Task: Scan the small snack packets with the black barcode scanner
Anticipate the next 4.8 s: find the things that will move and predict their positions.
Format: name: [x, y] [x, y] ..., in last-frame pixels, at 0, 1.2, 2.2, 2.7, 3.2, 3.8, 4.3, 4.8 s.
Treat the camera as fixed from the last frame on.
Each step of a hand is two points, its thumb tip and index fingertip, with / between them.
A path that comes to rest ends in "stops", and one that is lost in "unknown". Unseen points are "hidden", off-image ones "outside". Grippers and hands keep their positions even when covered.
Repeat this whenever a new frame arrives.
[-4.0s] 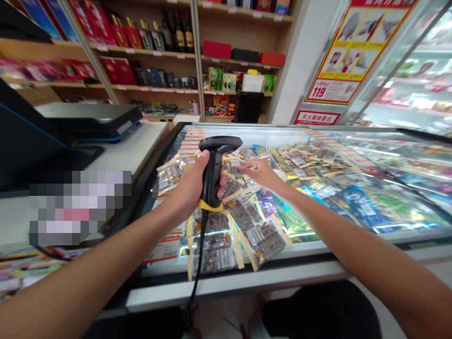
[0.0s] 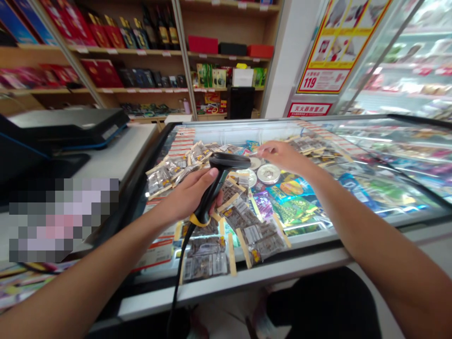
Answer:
black barcode scanner: [217, 182] [210, 174] [213, 179] [217, 186] [209, 174] [209, 174] [210, 176] [207, 172]
small clear snack packet with tan edges: [241, 216] [241, 216] [250, 154] [252, 155] [284, 154] hidden hidden hidden
small clear snack packet with tan edges: [230, 194] [230, 194] [230, 194] [230, 194] [230, 194] [225, 185] [254, 162] [255, 159]
left hand: [223, 169]/[219, 190] [215, 161]/[215, 186] [216, 164]/[214, 195] [222, 171]/[219, 199] [214, 160]/[214, 188] [212, 159]/[213, 185] [218, 164]/[212, 190] [211, 158]/[210, 188]
right hand: [260, 156]/[260, 156] [283, 151]/[288, 141] [247, 148]/[257, 155] [251, 145]/[261, 151] [285, 147]/[289, 145] [230, 188]/[238, 177] [251, 157]/[252, 153] [256, 154]/[258, 148]

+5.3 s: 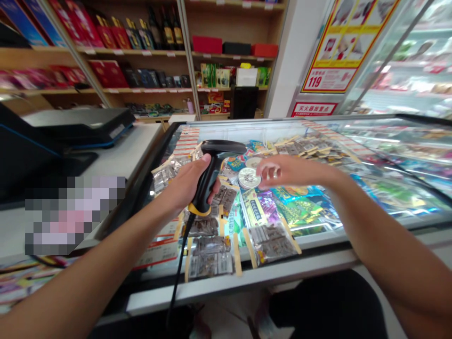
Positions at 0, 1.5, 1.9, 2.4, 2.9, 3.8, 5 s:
small clear snack packet with tan edges: [271, 243] [288, 150] hidden hidden hidden hidden hidden
small clear snack packet with tan edges: [226, 198] [226, 198] [226, 198] [233, 185] [240, 175] [283, 154] hidden
small clear snack packet with tan edges: hidden hidden hidden hidden hidden [221, 188] [248, 171]
right hand: [264, 188]/[263, 180] [284, 144]/[290, 140] [230, 187]/[238, 181] [239, 184]/[243, 173] [248, 173]/[250, 161] [285, 137]/[284, 133] [253, 161]/[257, 156]

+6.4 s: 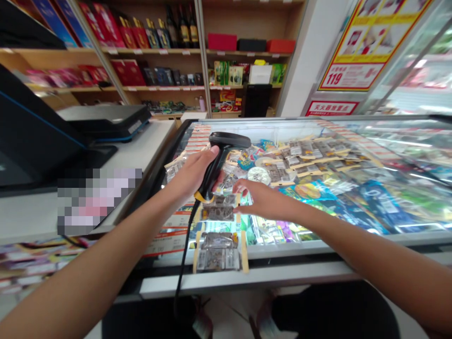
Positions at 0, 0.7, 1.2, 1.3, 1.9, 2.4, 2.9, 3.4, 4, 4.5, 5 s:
black barcode scanner: [219, 160] [226, 168] [224, 167] [223, 165] [222, 164] [224, 166] [226, 169] [233, 180] [209, 151] [203, 150] [208, 152]
small clear snack packet with tan edges: [219, 208] [268, 171] [279, 160] [290, 153] [274, 169] hidden hidden hidden hidden hidden hidden
small clear snack packet with tan edges: [220, 252] [220, 252] [220, 252] [220, 252] [223, 244] [248, 170] [255, 171] [267, 160] [285, 158] hidden hidden
small clear snack packet with tan edges: hidden hidden hidden hidden hidden hidden hidden hidden hidden [244, 149] [258, 139]
left hand: [220, 146]/[220, 174] [231, 154]/[226, 181] [230, 152]/[228, 177] [229, 150]/[227, 176] [223, 149]/[225, 178] [226, 152]/[226, 180] [229, 155]/[225, 185] [241, 170]/[228, 195] [210, 135]/[213, 161] [206, 137]/[205, 160] [209, 141]/[211, 168]
right hand: [235, 211]/[233, 197] [266, 155]/[267, 150] [285, 146]/[285, 140] [293, 142]/[294, 135] [234, 254]/[233, 225] [256, 169]/[252, 160] [260, 159]/[255, 162] [269, 150]/[267, 151] [294, 146]/[296, 130] [243, 153]/[253, 152] [253, 143]/[255, 128]

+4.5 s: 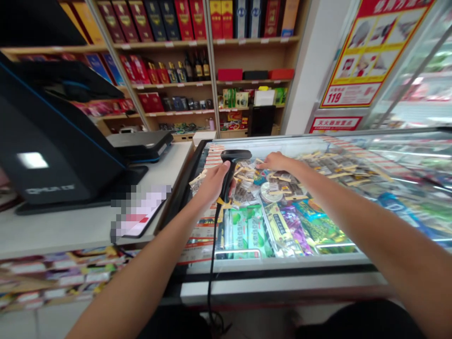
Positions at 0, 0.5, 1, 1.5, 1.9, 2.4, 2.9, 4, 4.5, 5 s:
black barcode scanner: [230, 169] [236, 172] [234, 171] [233, 170] [235, 173] [242, 182] [240, 179] [238, 178] [242, 183] [231, 172]
small clear snack packet with tan edges: [257, 166] [272, 158] [283, 160] hidden hidden hidden hidden hidden hidden hidden
small clear snack packet with tan edges: hidden hidden hidden [246, 197] [248, 188] [282, 163] [289, 159] hidden hidden hidden
small clear snack packet with tan edges: hidden hidden hidden hidden hidden hidden hidden [263, 172] [272, 166] hidden
left hand: [233, 159]/[230, 177] [238, 163]/[236, 184] [235, 162]/[236, 182] [236, 161]/[233, 177] [240, 164]/[235, 179] [243, 170]/[243, 191] [241, 167]/[242, 190] [243, 166]/[239, 188] [248, 170]/[243, 193] [232, 161]/[234, 179]
right hand: [256, 169]/[266, 168] [268, 162]/[269, 149] [287, 158]/[292, 147] [278, 157]/[284, 162] [251, 179]/[259, 183] [283, 152]/[289, 156] [294, 149]/[299, 152] [265, 164]/[266, 160] [274, 159]/[276, 154] [264, 164]/[263, 159]

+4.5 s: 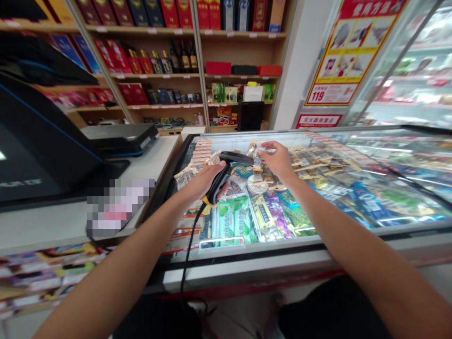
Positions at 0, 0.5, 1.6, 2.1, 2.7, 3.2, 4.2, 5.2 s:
black barcode scanner: [224, 173] [214, 164] [211, 163] [210, 161] [214, 164] [211, 160] [216, 165] [208, 158]
small clear snack packet with tan edges: hidden hidden hidden [242, 147] [259, 147] [284, 158] hidden hidden
left hand: [229, 160]/[226, 183] [214, 152]/[217, 170] [213, 150]/[215, 169] [207, 146]/[215, 167] [213, 148]/[224, 168] [207, 144]/[217, 166] [220, 154]/[219, 174] [209, 146]/[213, 168]
right hand: [257, 151]/[259, 147] [249, 157]/[249, 153] [241, 154]/[246, 155] [243, 151]/[246, 145] [257, 153]/[264, 148] [287, 150]/[292, 144] [251, 166]/[253, 152] [221, 191]/[226, 180]

